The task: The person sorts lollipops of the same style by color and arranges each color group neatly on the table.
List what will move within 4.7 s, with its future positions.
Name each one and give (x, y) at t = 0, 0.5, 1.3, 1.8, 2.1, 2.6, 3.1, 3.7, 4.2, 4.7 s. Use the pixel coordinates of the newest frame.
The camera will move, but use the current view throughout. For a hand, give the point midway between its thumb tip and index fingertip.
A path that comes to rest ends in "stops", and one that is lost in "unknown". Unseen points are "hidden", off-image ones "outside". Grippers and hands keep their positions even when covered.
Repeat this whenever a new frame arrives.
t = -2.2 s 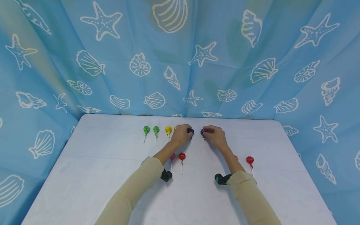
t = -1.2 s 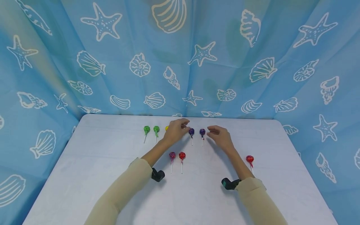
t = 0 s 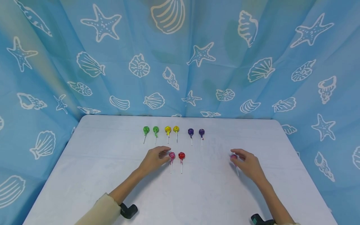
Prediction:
pink lollipop: (172, 157) (172, 157) (164, 156) (144, 155) (141, 154) stops
pink lollipop: (233, 159) (233, 160) (232, 161) (232, 161) (232, 160) (214, 151) (182, 149) (159, 153) (154, 153) (154, 152)
left hand: (174, 152) (176, 153) (168, 152) (150, 151) (145, 150) stops
right hand: (232, 153) (234, 156) (233, 157) (233, 157) (233, 155) (215, 147) (184, 146) (162, 149) (157, 149) (157, 148)

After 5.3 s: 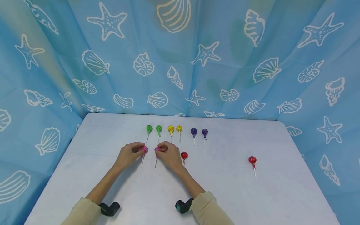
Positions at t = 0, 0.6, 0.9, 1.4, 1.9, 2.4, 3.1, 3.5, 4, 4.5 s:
red lollipop: (184, 157) (184, 157) (184, 157) (184, 157) (184, 157) (184, 157) (184, 156) (183, 156) (175, 153) (174, 153)
red lollipop: (253, 161) (253, 161) (253, 161) (253, 161) (253, 161) (252, 161) (252, 161) (252, 161) (252, 161) (234, 159)
left hand: (149, 146) (147, 145) (150, 145) (162, 147) (177, 150) (186, 151) (189, 152) (187, 153) (179, 150) (178, 150)
right hand: (160, 147) (163, 145) (170, 142) (194, 139) (224, 144) (248, 150) (253, 153) (252, 155) (251, 155) (235, 154)

